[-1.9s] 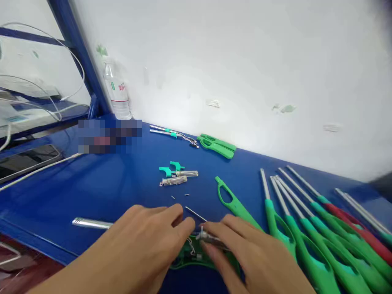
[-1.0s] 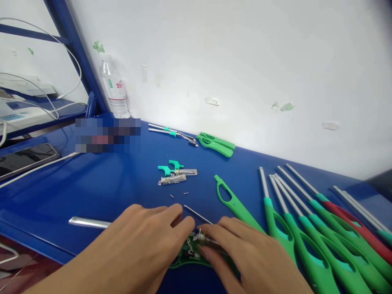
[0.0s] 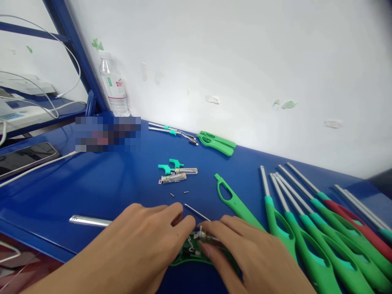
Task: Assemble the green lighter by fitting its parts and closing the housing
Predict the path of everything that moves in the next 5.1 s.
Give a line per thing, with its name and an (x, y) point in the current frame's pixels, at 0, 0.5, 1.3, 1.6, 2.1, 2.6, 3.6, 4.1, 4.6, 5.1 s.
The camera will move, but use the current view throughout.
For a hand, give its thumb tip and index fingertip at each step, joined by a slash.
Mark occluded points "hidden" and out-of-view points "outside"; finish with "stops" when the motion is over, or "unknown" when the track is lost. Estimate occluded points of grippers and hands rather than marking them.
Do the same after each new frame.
clear lighter fuel tank: (209, 239) (209, 240) (207, 241) (207, 242) (205, 241) (204, 241) (202, 239) (202, 238) (201, 239) (207, 237)
left hand: (158, 235)/(184, 240) (160, 236)/(190, 235) (160, 243)/(197, 226) (159, 247)/(196, 231) (166, 241)/(197, 232) (170, 245)/(196, 232) (164, 254)/(196, 233) (187, 254)/(193, 238) (189, 229)/(187, 248) (159, 243)/(189, 232)
right hand: (192, 225)/(195, 222) (214, 238)/(199, 243) (212, 237)/(200, 246) (213, 237)/(199, 246) (213, 237)/(203, 250) (211, 237)/(202, 250) (211, 237)/(198, 246) (211, 236)/(198, 247) (208, 236)/(196, 247) (212, 235)/(202, 243)

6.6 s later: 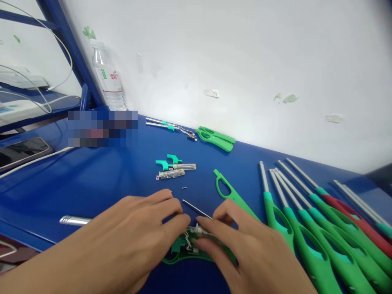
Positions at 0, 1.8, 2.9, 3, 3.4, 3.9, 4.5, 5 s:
open green lighter body with metal nozzle: (181, 249) (183, 247) (185, 244) (187, 243) (189, 242) (190, 240) (186, 236) (186, 235)
clear lighter fuel tank: (205, 234) (203, 241) (203, 239) (204, 237) (211, 235) (213, 234) (219, 238) (219, 238)
left hand: (150, 232)/(192, 228) (140, 252)/(184, 235) (154, 250)/(178, 245) (164, 249)/(183, 238) (183, 247)/(192, 228) (161, 233)/(192, 237) (153, 205)/(174, 216) (154, 208)/(182, 210)
right hand: (207, 230)/(197, 235) (213, 234)/(194, 236) (213, 236)/(195, 225) (216, 236)/(196, 223) (234, 229)/(202, 216) (234, 229)/(204, 215) (245, 220)/(212, 207) (248, 210)/(226, 194)

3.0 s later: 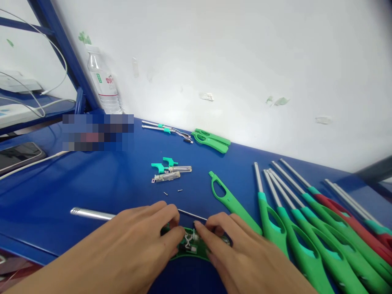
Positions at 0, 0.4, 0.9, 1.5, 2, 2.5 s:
clear lighter fuel tank: (199, 239) (206, 237) (207, 236) (214, 240) stops
left hand: (161, 253)/(179, 241) (180, 250)/(188, 231) (158, 237)/(188, 239) (149, 209)/(170, 220) (150, 212)/(178, 213) (181, 224)/(190, 211)
right hand: (212, 238)/(193, 226) (229, 230)/(197, 218) (230, 230)/(200, 217) (240, 221)/(208, 209) (243, 211)/(222, 196) (240, 210)/(240, 209)

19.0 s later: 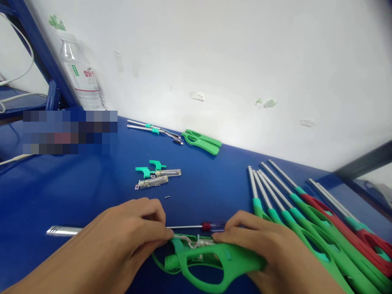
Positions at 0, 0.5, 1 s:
left hand: (159, 222)/(168, 250) (193, 231)/(183, 232) (158, 220)/(170, 249)
right hand: (244, 252)/(213, 264) (245, 257)/(213, 258) (254, 263)/(207, 251)

